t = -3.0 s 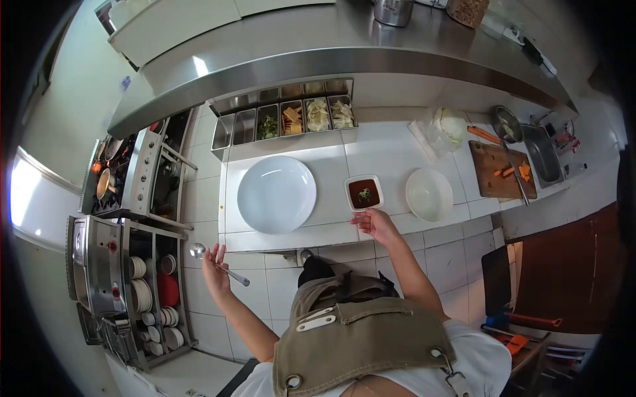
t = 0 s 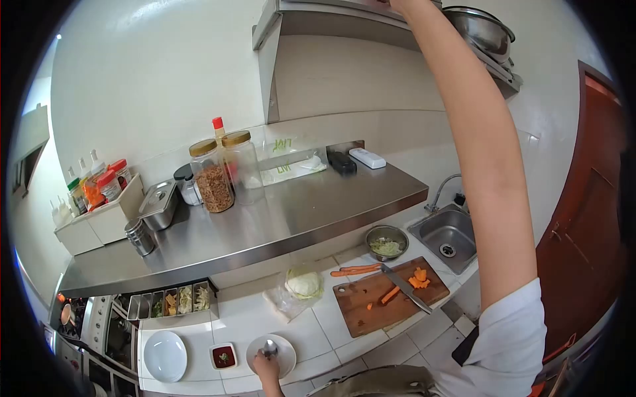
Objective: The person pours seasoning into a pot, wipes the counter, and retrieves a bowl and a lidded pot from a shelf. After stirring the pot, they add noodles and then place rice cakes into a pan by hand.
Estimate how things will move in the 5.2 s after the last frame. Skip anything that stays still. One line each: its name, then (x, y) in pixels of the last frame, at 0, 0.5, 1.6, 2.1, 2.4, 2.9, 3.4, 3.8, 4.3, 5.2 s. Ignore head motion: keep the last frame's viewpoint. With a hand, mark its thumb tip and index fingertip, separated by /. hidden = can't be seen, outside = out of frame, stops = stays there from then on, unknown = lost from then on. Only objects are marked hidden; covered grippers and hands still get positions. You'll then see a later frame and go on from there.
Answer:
metal spoon: (270, 349) (273, 353) (273, 368) stops
large gold pot: hidden outside hidden hidden hidden (418, 297) (341, 330) (330, 332) (322, 335) (322, 335)
gold lid with black knob: hidden hidden hidden hidden hidden (412, 275) (340, 324) (330, 327) (331, 323) (328, 321)

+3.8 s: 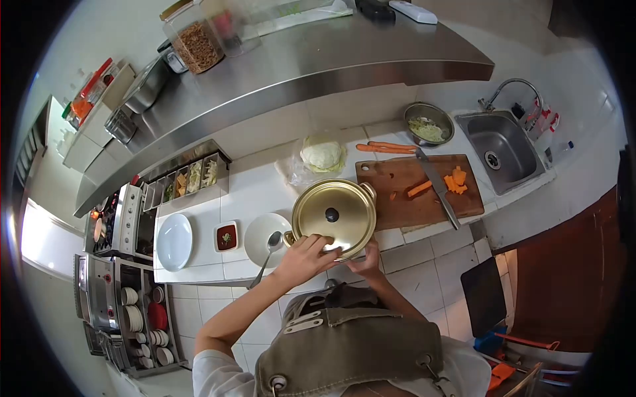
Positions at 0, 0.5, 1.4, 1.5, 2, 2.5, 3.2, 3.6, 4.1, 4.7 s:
large gold pot: (333, 224) (320, 227) stops
small gold pot: hidden hidden (333, 215) (332, 212) (311, 200) (292, 195) (251, 177) stops
gold lid with black knob: (334, 217) (334, 213) (334, 209) (337, 205) (354, 197) (367, 195) (423, 195) (428, 196) (363, 201) (346, 214)
plain gold lid: hidden hidden hidden hidden (336, 202) (336, 196) (404, 199) (408, 199) (330, 214) (333, 224)
left hand: (335, 265)/(337, 253) (307, 201)/(304, 189) (292, 194)/(300, 196) (287, 193)/(297, 193) (281, 196)/(286, 197) (259, 199)/(266, 198) (229, 191)/(235, 189) (233, 196)/(238, 194) (272, 201)/(278, 191) (296, 214)/(300, 198)
right hand: (344, 257)/(358, 240) (370, 244)/(382, 228) (375, 206)/(373, 204) (374, 202)/(373, 203) (384, 178)/(378, 179) (392, 171)/(385, 174) (436, 201)/(429, 195) (439, 203)/(432, 198) (394, 192)/(386, 190) (376, 203)/(377, 197)

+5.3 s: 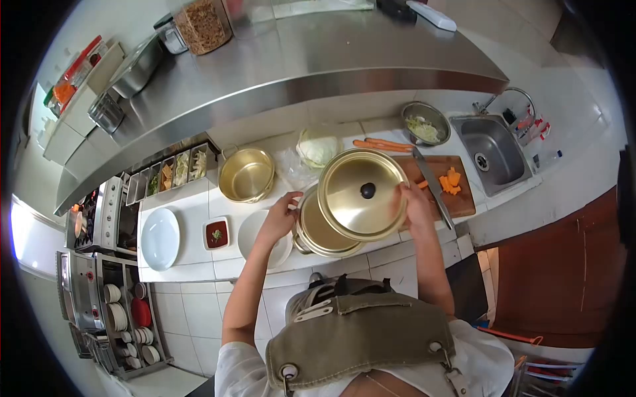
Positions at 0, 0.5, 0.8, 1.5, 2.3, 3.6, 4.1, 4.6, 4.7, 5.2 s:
large gold pot: (330, 226) (330, 226) (330, 226) (330, 226) (365, 238) hidden hidden hidden hidden hidden
gold lid with black knob: (364, 195) (383, 100) (268, 85) (282, 65) stops
plain gold lid: (326, 223) (334, 219) (334, 219) (334, 219) (367, 234) hidden hidden hidden hidden hidden
left hand: (296, 211)/(302, 195) (288, 213)/(286, 196) (282, 220)/(277, 200) (296, 245)/(283, 222) (313, 263)/(300, 233) unknown
right hand: (403, 184)/(394, 181) (476, 90)/(458, 54) (354, 56)/(347, 58) (375, 147)/(383, 120) (408, 248)/(424, 197) unknown

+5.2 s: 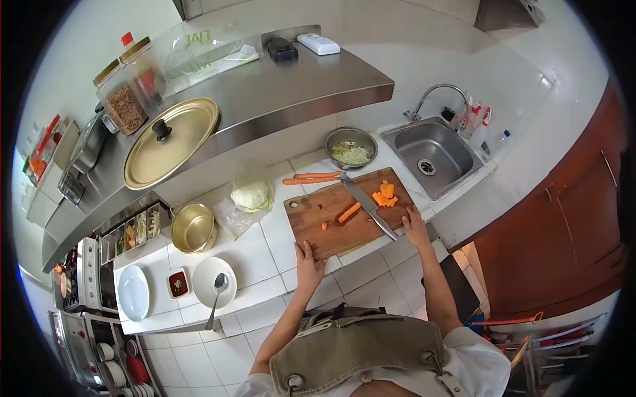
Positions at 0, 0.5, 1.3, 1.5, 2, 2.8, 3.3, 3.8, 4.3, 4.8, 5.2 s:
wooden cutting board: (351, 213) (370, 207) stops
pair of long carrots: (312, 179) (312, 179) (322, 177) (314, 179) (347, 199) (346, 208) stops
cabbage in plastic wrap: (250, 195) (250, 195) (250, 195) (250, 195) (250, 195) (271, 186) (315, 163) (308, 167) stops
white wiping cloth: (232, 217) (232, 217) (232, 217) (232, 217) (232, 217) (232, 217) (232, 217) (232, 217) (232, 217) (267, 216) (256, 188)
left hand: (324, 260)/(304, 241) (353, 258)/(335, 237) (303, 185)/(303, 172) (304, 191)/(297, 184) (350, 217)/(337, 207) (271, 175)/(248, 168) (320, 156)/(291, 156) (290, 228)/(287, 221) (257, 360)/(249, 357) (234, 374)/(228, 371) (199, 350)/(201, 347)
right hand: (404, 218)/(409, 209) (419, 206)/(424, 193) (430, 256)/(435, 248) (436, 272)/(440, 266) (402, 250)/(406, 242) (350, 242)/(355, 230) (367, 249)/(374, 236) (352, 263)/(353, 251) (238, 241)/(234, 226) (259, 223)/(257, 209) (251, 200)/(249, 186)

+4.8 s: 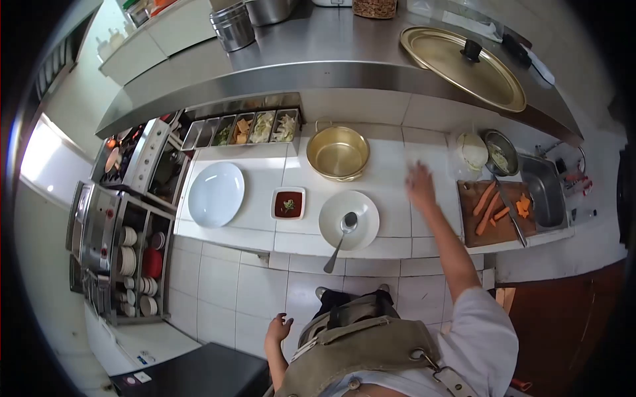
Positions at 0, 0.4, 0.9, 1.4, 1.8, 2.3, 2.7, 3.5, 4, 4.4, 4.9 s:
metal spoon: (341, 240) (341, 240) (341, 240) (337, 228) (331, 244) (338, 238) (352, 237) (382, 221) stops
round white bowl: (349, 220) (349, 220) (349, 220) (346, 204) (339, 221) (344, 216) (356, 215) (387, 201) stops
square white sauce dish: (288, 203) (288, 203) (288, 203) (288, 203) (288, 203) (288, 203) (288, 203) (288, 203) (288, 203) (288, 203) (224, 211)
white wiping cloth: (417, 176) (414, 144) (419, 219) (437, 201) (450, 189) (408, 173) (384, 161) (333, 219) (336, 207) (328, 194) (282, 210)
left hand: (294, 320)/(284, 314) (276, 286)/(276, 282) (331, 235)/(327, 221) (321, 224)/(324, 207) (316, 242)/(317, 226) (324, 238)/(323, 224) (339, 237)/(337, 223) (373, 220)/(364, 204) (320, 210)/(308, 193) (299, 217)/(273, 181) (232, 225)/(200, 187)
right hand: (409, 180)/(412, 165) (406, 153)/(409, 139) (409, 240)/(412, 219) (315, 259)/(313, 248) (436, 198)/(444, 182) (406, 195)/(399, 176) (380, 176)/(373, 161) (326, 252)/(321, 229) (323, 234)/(323, 210) (320, 212)/(317, 190) (280, 234)/(275, 216)

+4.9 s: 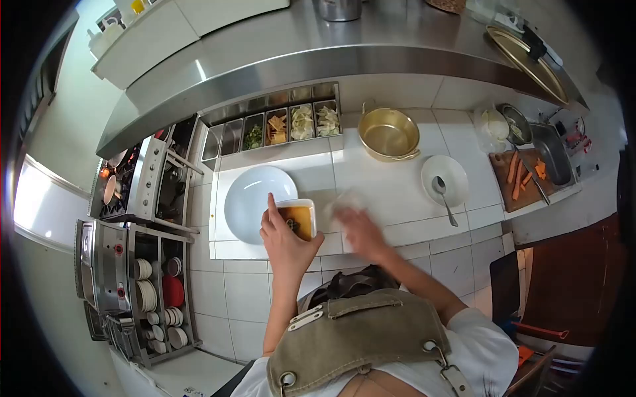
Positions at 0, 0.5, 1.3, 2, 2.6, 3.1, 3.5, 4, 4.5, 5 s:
square white sauce dish: (295, 220) (240, 250) (211, 282) (217, 283) (281, 248) (342, 205) (354, 192) stops
white wiping cloth: (346, 207) (317, 214) (258, 252) (290, 251) (363, 252) (424, 240) (431, 240) (412, 241) (348, 257) (269, 256)
left hand: (314, 235)/(268, 197) (261, 258)/(207, 234) (231, 288)/(174, 265) (237, 293)/(180, 262) (301, 264)/(252, 222) (359, 219)/(329, 179) (370, 203)/(342, 170) (391, 206)/(362, 173) (354, 288)/(343, 260) (220, 311)/(208, 304)
right hand: (349, 234)/(340, 215) (314, 243)/(303, 226) (260, 267)/(242, 257) (299, 271)/(284, 265) (365, 269)/(358, 261) (430, 263)/(417, 253) (436, 263)/(425, 250) (421, 251)/(417, 234) (365, 253)/(355, 239) (276, 269)/(256, 261)

